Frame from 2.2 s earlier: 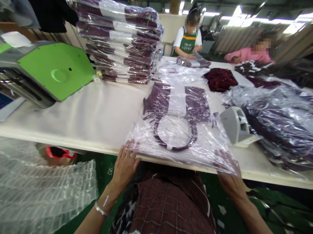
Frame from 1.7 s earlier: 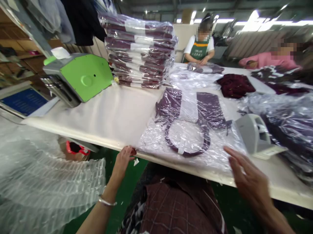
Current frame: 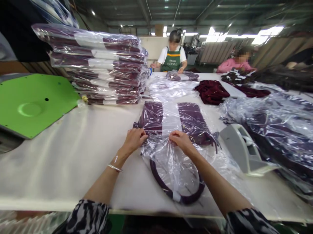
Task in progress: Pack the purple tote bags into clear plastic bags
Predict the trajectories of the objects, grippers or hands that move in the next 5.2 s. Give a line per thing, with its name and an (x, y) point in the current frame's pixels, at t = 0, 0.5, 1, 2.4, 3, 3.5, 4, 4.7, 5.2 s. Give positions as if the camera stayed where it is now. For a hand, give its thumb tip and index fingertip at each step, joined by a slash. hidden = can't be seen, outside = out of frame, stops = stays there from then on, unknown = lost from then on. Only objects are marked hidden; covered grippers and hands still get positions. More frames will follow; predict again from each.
purple tote bag in clear plastic bag: (172, 133) (172, 132) (172, 130) (175, 137) (170, 133) (171, 132) (171, 132) (159, 141) (160, 146)
left hand: (147, 135)/(146, 137) (157, 134)/(156, 137) (156, 133)/(155, 136) (158, 133)/(156, 136) (158, 134)/(156, 136) (159, 134)/(157, 134) (140, 133)/(135, 122) (175, 183)/(180, 171) (159, 202)/(160, 203)
right hand: (169, 136)/(170, 137) (169, 131)/(171, 134) (170, 132)/(170, 134) (264, 177)/(266, 184) (169, 134)/(170, 131) (178, 133)/(182, 127) (191, 131)/(195, 131) (200, 179)/(204, 183) (195, 226)/(185, 223)

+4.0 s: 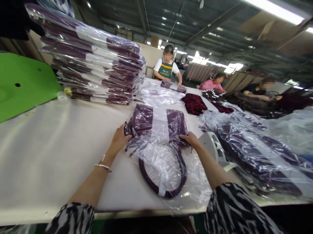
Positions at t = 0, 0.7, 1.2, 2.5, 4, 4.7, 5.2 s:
purple tote bag in clear plastic bag: (159, 135) (148, 143) (150, 147) (147, 139) stops
left hand: (129, 134)/(125, 124) (160, 183)/(165, 172) (144, 201)/(145, 202) (146, 136)/(146, 138) (145, 135)/(142, 136) stops
right hand: (176, 136)/(179, 136) (182, 177)/(185, 181) (176, 218)/(168, 216) (146, 138)/(149, 141) (230, 155)/(228, 159) (235, 156)/(241, 155) (235, 176)/(239, 175)

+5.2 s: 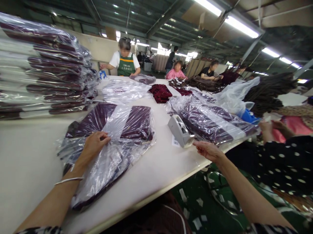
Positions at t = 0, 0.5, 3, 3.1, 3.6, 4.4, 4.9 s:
purple tote bag in clear plastic bag: (112, 140) (112, 142) (115, 142) (116, 141) (111, 142) (110, 140) (103, 141)
left hand: (109, 138)/(107, 140) (107, 139)/(107, 140) (107, 140)/(107, 139) (107, 140)/(107, 139) (104, 139)/(105, 137) (94, 139)/(98, 135) (94, 139)/(97, 131)

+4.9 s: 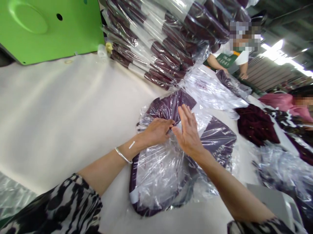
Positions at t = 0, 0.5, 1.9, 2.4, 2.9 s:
purple tote bag in clear plastic bag: (179, 146) (183, 146) (195, 119) hidden outside
left hand: (168, 132)/(175, 125) (167, 130)/(173, 120) (149, 92)/(144, 97) unknown
right hand: (175, 125)/(180, 108) (169, 127)/(173, 114) unknown

